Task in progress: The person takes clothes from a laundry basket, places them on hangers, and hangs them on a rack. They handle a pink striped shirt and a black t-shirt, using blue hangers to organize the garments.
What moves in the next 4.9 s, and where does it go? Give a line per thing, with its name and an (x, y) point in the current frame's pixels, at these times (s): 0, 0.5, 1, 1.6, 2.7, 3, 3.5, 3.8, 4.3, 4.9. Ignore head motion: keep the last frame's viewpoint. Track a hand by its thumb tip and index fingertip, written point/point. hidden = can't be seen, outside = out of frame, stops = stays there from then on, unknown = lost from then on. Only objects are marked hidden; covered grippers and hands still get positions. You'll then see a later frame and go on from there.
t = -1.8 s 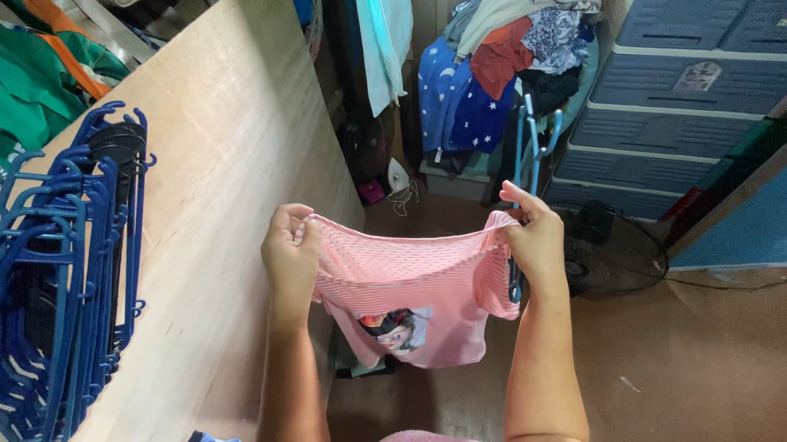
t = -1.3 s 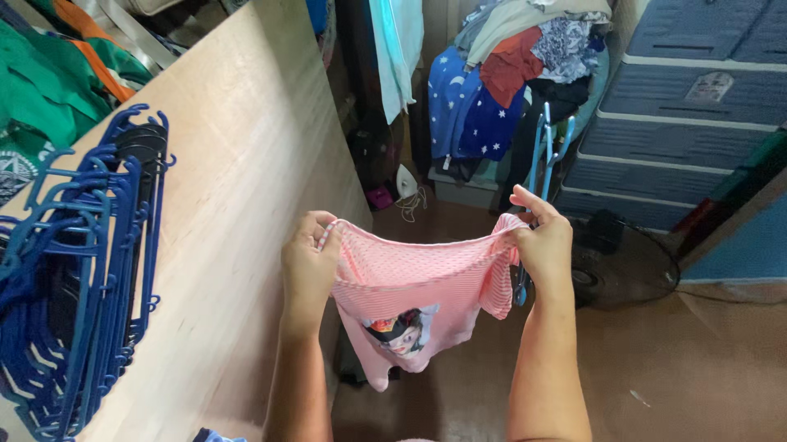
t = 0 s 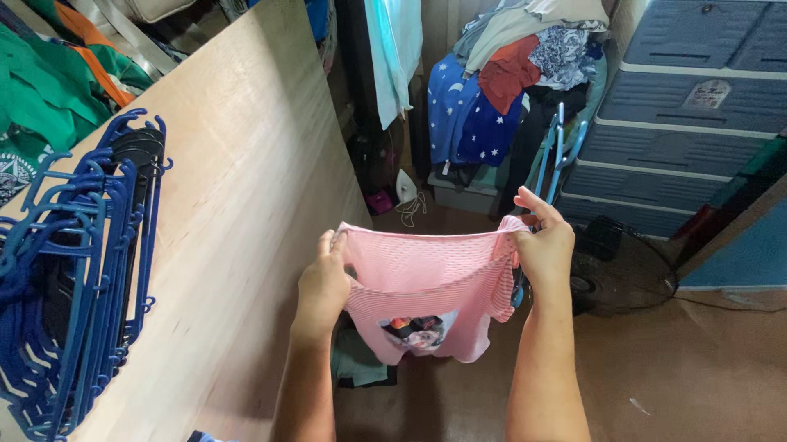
pink striped shirt with portrait print: (421, 307) (435, 301) (422, 322) (350, 260) (399, 309) (386, 303) (422, 321) (441, 329) (414, 309) (368, 342)
light blue plastic hanger: (544, 196) (576, 201) (512, 214) (494, 196) (533, 235) (531, 252) (527, 250) (505, 248) (441, 248) (417, 256)
left hand: (339, 262)/(341, 231) (349, 280)/(357, 283) (355, 251)/(346, 215) (327, 222)/(320, 213) (374, 231)/(373, 219) (371, 230)/(371, 218) (385, 234)/(390, 219) (400, 231)/(404, 217) (410, 245)/(411, 222) (393, 262)/(371, 229)
right hand: (513, 226)/(522, 190) (541, 213)/(562, 176) (500, 249)/(488, 215) (516, 253)/(495, 197) (557, 224)/(554, 216) (541, 238)/(554, 235) (525, 234)/(543, 232) (506, 228)/(524, 224) (435, 244)/(456, 242) (421, 242)/(440, 241)

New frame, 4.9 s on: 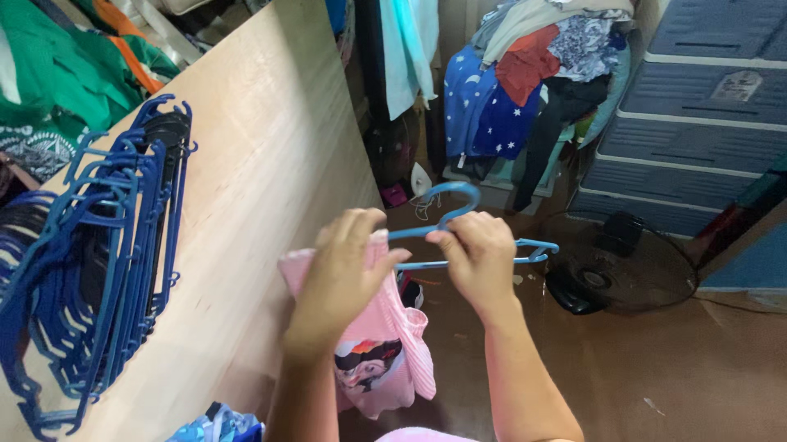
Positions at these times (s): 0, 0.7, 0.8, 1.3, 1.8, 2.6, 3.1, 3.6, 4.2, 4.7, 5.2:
pink striped shirt with portrait print: (375, 329) (329, 348) (316, 355) (239, 425) outside outside outside outside outside outside outside
light blue plastic hanger: (424, 247) (379, 260) (365, 266) (285, 298) (199, 344) outside outside outside hidden hidden outside
left hand: (401, 251)/(379, 219) (317, 265)/(305, 271) (306, 275)/(291, 278) (227, 303)/(211, 311) (119, 369)/(103, 369) outside outside unknown
right hand: (428, 233)/(447, 233) (377, 240)/(402, 234) (364, 246)/(388, 241) (283, 274)/(312, 270) (239, 329)/(239, 311) (266, 339)/(253, 347) (249, 348)/(193, 343) (19, 314)/outside outside unknown

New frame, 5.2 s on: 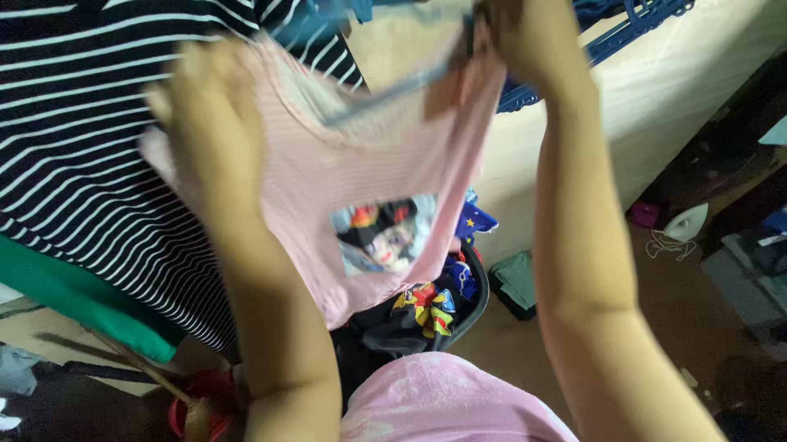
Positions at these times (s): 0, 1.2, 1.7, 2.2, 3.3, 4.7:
pink striped shirt with portrait print: (363, 178) (402, 233) (399, 247) (401, 255) (409, 238) (410, 250)
light blue plastic hanger: (357, 55) (388, 151) (365, 158) (403, 176) (455, 154) (449, 161)
left hand: (240, 80)/(230, 60) (331, 160)/(327, 154) (302, 165)/(299, 160) (341, 171)/(336, 165) (306, 161)/(292, 132) (349, 171)/(337, 163)
right hand: (498, 26)/(490, 34) (535, 145)/(543, 119) (556, 144)/(570, 124) (526, 135)/(532, 133) (539, 159)/(546, 152) (534, 162)/(544, 154)

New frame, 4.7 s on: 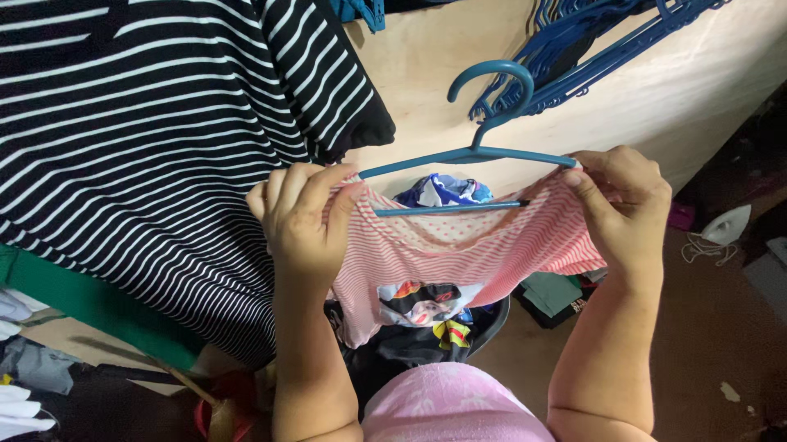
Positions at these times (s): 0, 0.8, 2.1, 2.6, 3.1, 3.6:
pink striped shirt with portrait print: (424, 264) (430, 264) (411, 278) (404, 291) (406, 287) (353, 279)
light blue plastic hanger: (467, 172) (451, 170) (409, 187) (417, 222) (392, 210) (321, 123)
left hand: (361, 183)/(350, 174) (344, 179)/(330, 176) (352, 184)/(345, 172) (364, 218)/(356, 213) (327, 231)/(323, 222) (210, 146)/(190, 142)
right hand: (559, 173)/(570, 163) (556, 171)/(563, 159) (542, 196)/(562, 151) (498, 242)/(492, 211) (510, 186)/(516, 176) (486, 103)/(491, 82)

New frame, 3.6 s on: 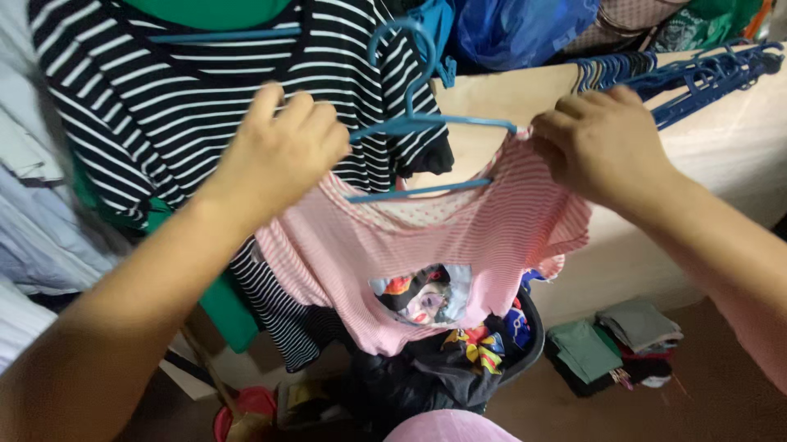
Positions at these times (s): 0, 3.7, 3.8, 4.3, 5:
pink striped shirt with portrait print: (418, 258) (251, 148) stops
light blue plastic hanger: (412, 141) (218, 28) stops
right hand: (533, 141)/(538, 126) (309, 52)/outside (317, 67)/(300, 1) (339, 143)/(319, 93) (417, 263)/(411, 229)

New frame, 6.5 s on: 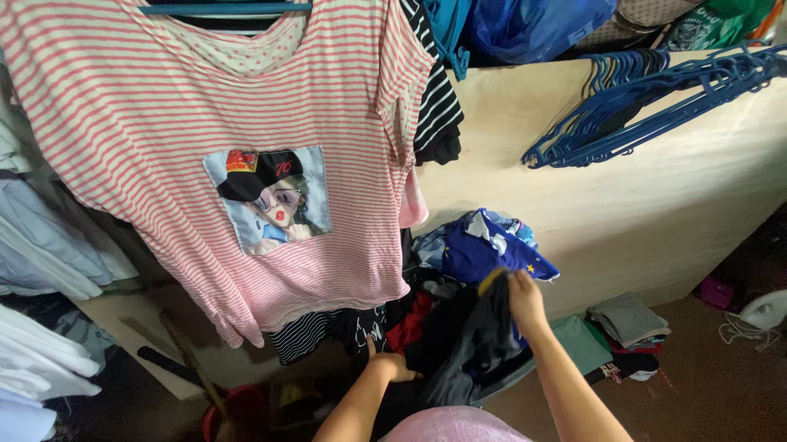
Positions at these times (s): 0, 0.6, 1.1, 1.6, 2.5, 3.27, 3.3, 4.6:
black t-shirt with cartoon print: (473, 344) (529, 218) (507, 275) (479, 253) (507, 269) (447, 286) (446, 286) (474, 323)
left hand: (423, 376)/(397, 369) (423, 372)/(402, 366) (461, 354)/(439, 308) (324, 230)/(329, 220) (405, 237)/(330, 153) (387, 214)/(355, 172) (376, 216)/(346, 177) (485, 243)/(474, 230)
right hand: (508, 266)/(503, 268) (624, 128)/(598, 118) (548, 187)/(533, 179) (618, 192)/(597, 182) (601, 206)/(590, 201) (463, 264)/(456, 247) (474, 258)/(466, 243) (516, 237)/(513, 222)

